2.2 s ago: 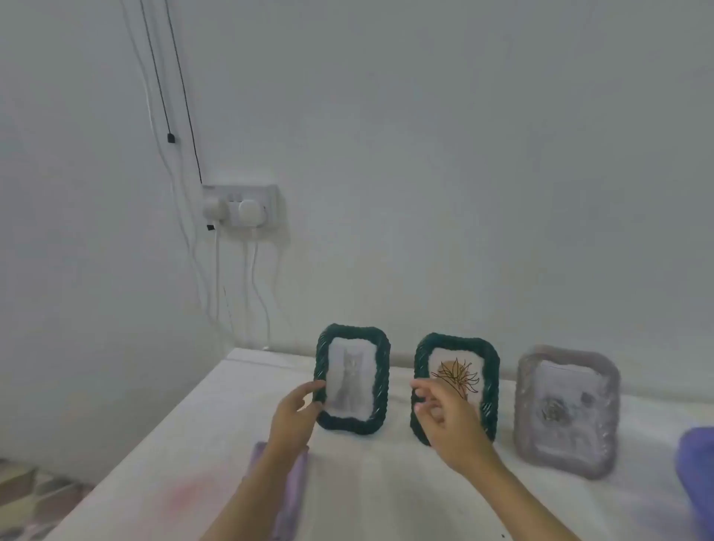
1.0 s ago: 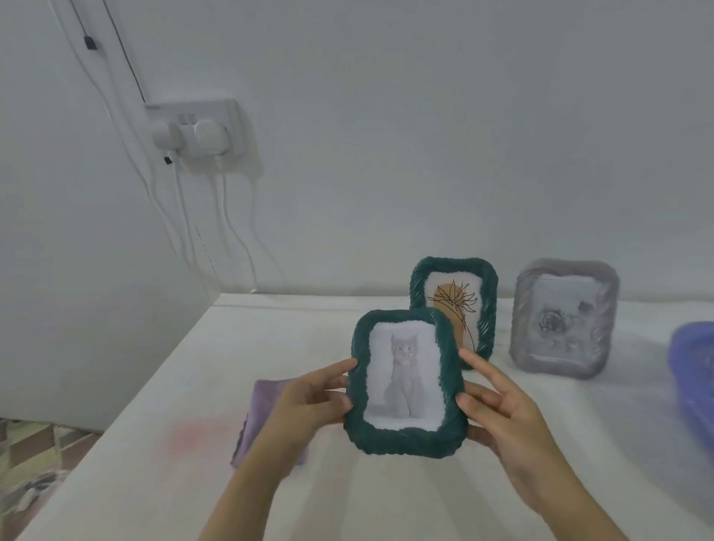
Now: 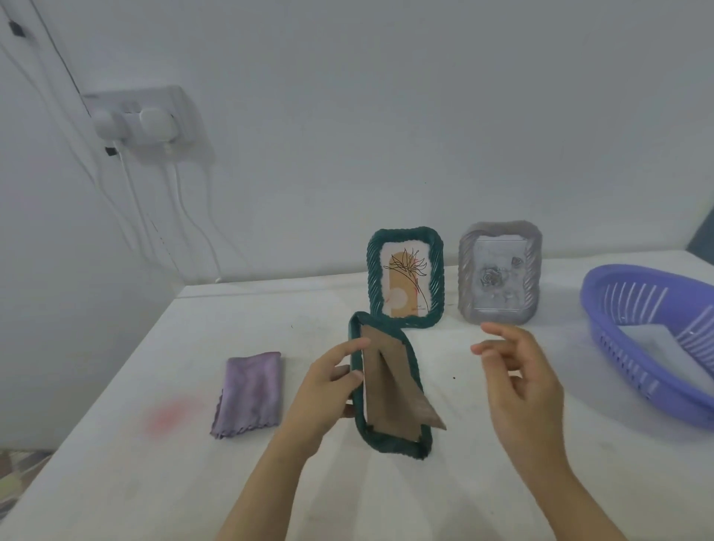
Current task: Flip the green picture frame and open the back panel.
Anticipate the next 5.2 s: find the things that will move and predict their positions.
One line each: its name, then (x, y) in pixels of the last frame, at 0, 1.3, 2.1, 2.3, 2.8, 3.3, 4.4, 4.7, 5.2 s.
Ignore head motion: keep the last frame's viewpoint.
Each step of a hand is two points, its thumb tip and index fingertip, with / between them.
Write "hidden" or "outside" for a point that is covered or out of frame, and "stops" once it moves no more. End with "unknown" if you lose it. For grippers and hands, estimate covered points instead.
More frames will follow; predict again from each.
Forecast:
green picture frame: (389, 385) (417, 418) stops
brown cardboard back panel: (393, 383) (415, 417) stops
left hand: (358, 371)/(376, 342) (366, 381)/(372, 360) (372, 360)/(376, 348) (371, 359)/(376, 349) (405, 483)/(401, 439) (395, 484)/(395, 449) (396, 476)/(394, 435) (397, 478)/(386, 421) (404, 464)/(380, 415)
right hand: (486, 346)/(480, 328) (447, 371)/(446, 342) (432, 357)/(426, 333) (430, 353)/(427, 335) (456, 460)/(446, 412) (459, 481)/(453, 427) (453, 485)/(445, 444) (450, 483)/(427, 439) (441, 459)/(423, 434)

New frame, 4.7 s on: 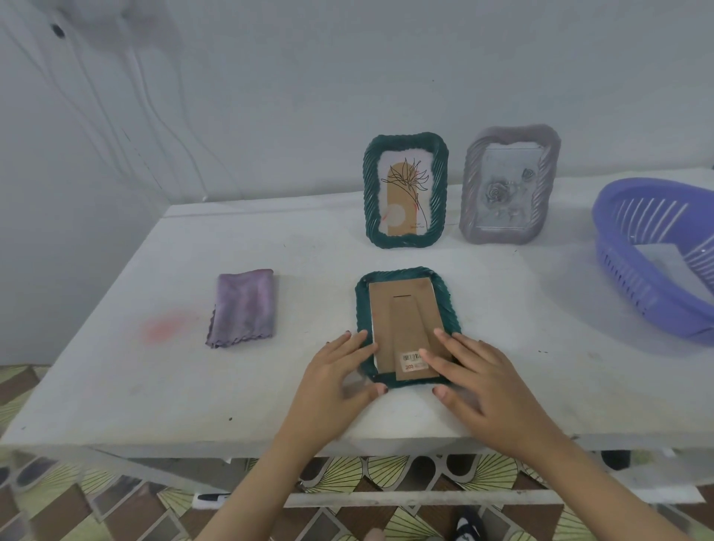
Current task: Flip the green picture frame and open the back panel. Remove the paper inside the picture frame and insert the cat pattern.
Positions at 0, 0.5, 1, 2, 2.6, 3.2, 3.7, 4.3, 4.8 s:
brown cardboard back panel: (407, 327) (407, 328) (407, 321) (336, 333) (309, 330) stops
paper with faded cat print: hidden hidden hidden (403, 322) (397, 336) (408, 340) (408, 336) (493, 298) (567, 298)
left hand: (387, 381)/(378, 332) (395, 370)/(372, 327) (393, 367)/(372, 323) (321, 360)/(311, 332) (287, 355)/(282, 332) (307, 353)/(307, 331) (373, 370)/(368, 323) (454, 305)/(466, 288) (540, 300)/(550, 285)
right hand: (439, 384)/(418, 347) (432, 363)/(415, 343) (439, 342)/(434, 315) (382, 353)/(367, 330) (436, 340)/(429, 310) (448, 331)/(434, 307) (439, 330)/(431, 315) (554, 294)/(547, 279) (677, 293)/(651, 273)

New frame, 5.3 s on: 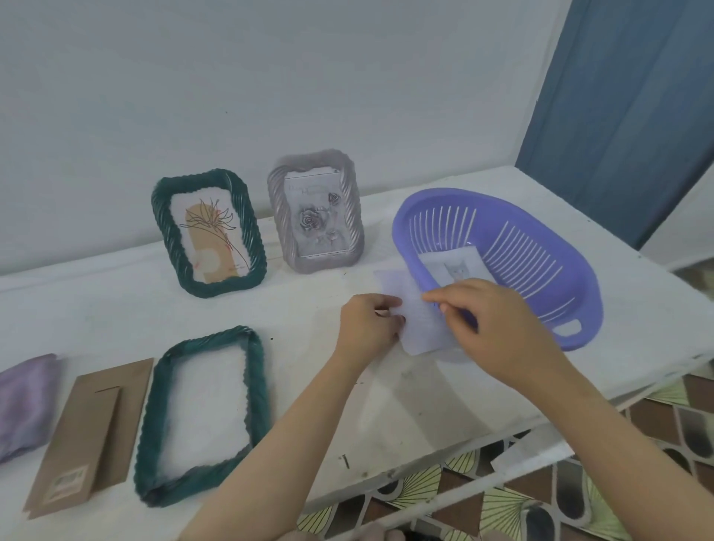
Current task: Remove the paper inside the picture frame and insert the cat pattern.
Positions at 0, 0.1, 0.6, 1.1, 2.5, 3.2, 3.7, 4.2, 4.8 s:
paper with gray cat pattern: (461, 274) (461, 274) (461, 274) (468, 289) (235, 296) (190, 397) (211, 406) stops
purple plastic basket: (498, 265) (495, 269) (495, 270) (494, 271) (452, 260) stops
left hand: (398, 317)/(399, 301) (399, 317)/(400, 302) (411, 274)/(407, 244) (425, 287)/(412, 253) (227, 300)/(247, 288) (151, 392)/(153, 372) (167, 420)/(178, 387) (172, 426)/(166, 370) (173, 427)/(168, 372)
right hand: (444, 302)/(421, 292) (441, 312)/(416, 300) (468, 269)/(449, 264) (482, 320)/(486, 277) (258, 360)/(238, 349) (218, 385)/(208, 370) (233, 397)/(228, 370) (229, 400)/(230, 366) (235, 402)/(225, 368)

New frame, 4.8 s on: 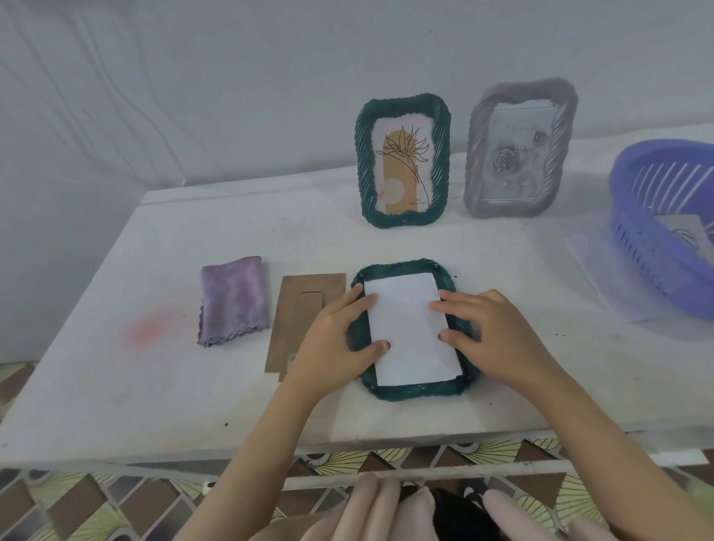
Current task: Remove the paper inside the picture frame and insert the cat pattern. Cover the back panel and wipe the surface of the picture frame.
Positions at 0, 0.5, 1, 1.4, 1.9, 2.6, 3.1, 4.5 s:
brown cardboard back panel: (303, 325) (303, 325) (303, 325) (303, 325) (303, 325) (312, 325) (317, 331) (412, 322)
left hand: (386, 336)/(375, 288) (388, 332)/(375, 287) (396, 340)/(377, 296) (395, 339)/(377, 294) (376, 314)/(366, 273) (321, 322)/(284, 288) (318, 325)/(312, 293) (403, 313)/(392, 275)
right hand: (438, 327)/(426, 294) (436, 326)/(429, 295) (438, 336)/(428, 294) (438, 330)/(430, 292) (436, 336)/(437, 277) (439, 337)/(431, 284) (439, 338)/(430, 284) (452, 325)/(436, 280)

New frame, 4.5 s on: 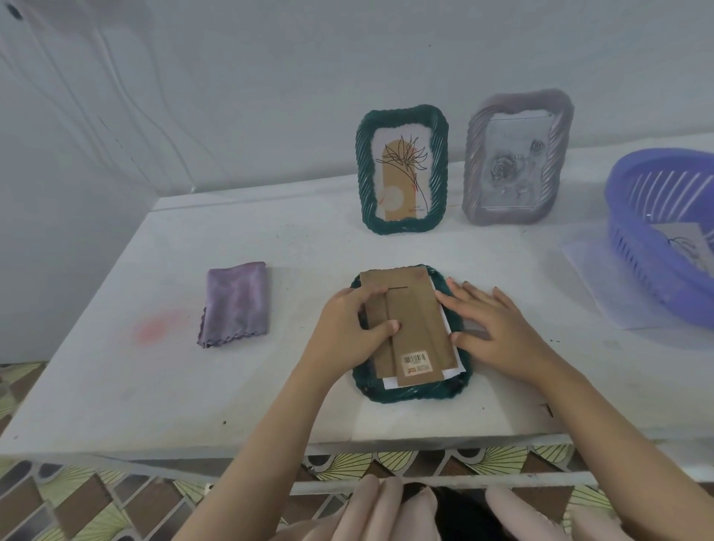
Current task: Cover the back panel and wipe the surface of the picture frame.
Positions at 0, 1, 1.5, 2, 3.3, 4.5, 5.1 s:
brown cardboard back panel: (407, 326) (380, 314) (382, 318) (385, 321) (404, 331) stops
paper with gray cat pattern: (444, 338) (423, 337) (428, 330) (429, 330) hidden hidden hidden
left hand: (397, 316)/(388, 280) (354, 312)/(351, 275) (356, 316)/(355, 277) (359, 318)/(359, 278) (375, 322)/(381, 291) (400, 356)/(376, 286) (395, 323)/(386, 291)
right hand: (447, 330)/(431, 285) (429, 347)/(425, 286) (432, 350)/(419, 304) (430, 351)/(418, 303) (445, 324)/(433, 288) (430, 344)/(428, 283) (420, 301)/(425, 257)

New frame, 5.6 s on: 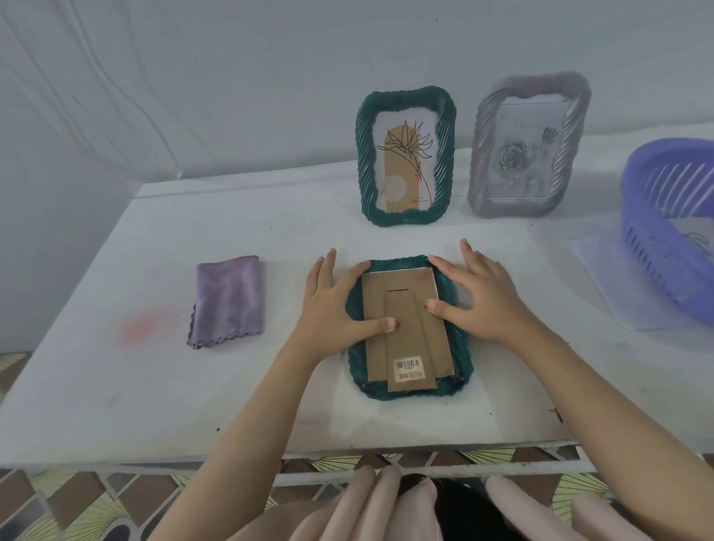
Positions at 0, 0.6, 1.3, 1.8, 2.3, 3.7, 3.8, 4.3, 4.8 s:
green picture frame: (408, 327) (408, 327) (408, 327) (408, 327) (408, 327) (408, 327) (408, 327) (404, 327) (387, 329)
brown cardboard back panel: (405, 328) (406, 328) (403, 328) (404, 329) (404, 329) (403, 331) (403, 331) (403, 330) (385, 327)
left hand: (396, 320)/(370, 258) (396, 319)/(373, 264) (378, 361)/(389, 339) (369, 381)/(389, 341) (377, 383)/(387, 342) (370, 375)/(381, 349) (368, 376)/(381, 349) (376, 349)/(381, 318) (429, 339)/(405, 290)
right hand: (424, 299)/(429, 249) (425, 298)/(421, 259) (448, 376)/(432, 348) (446, 381)/(435, 351) (445, 380)/(435, 353) (447, 371)/(439, 357) (448, 375)/(439, 358) (453, 353)/(449, 310) (439, 337)/(449, 291)

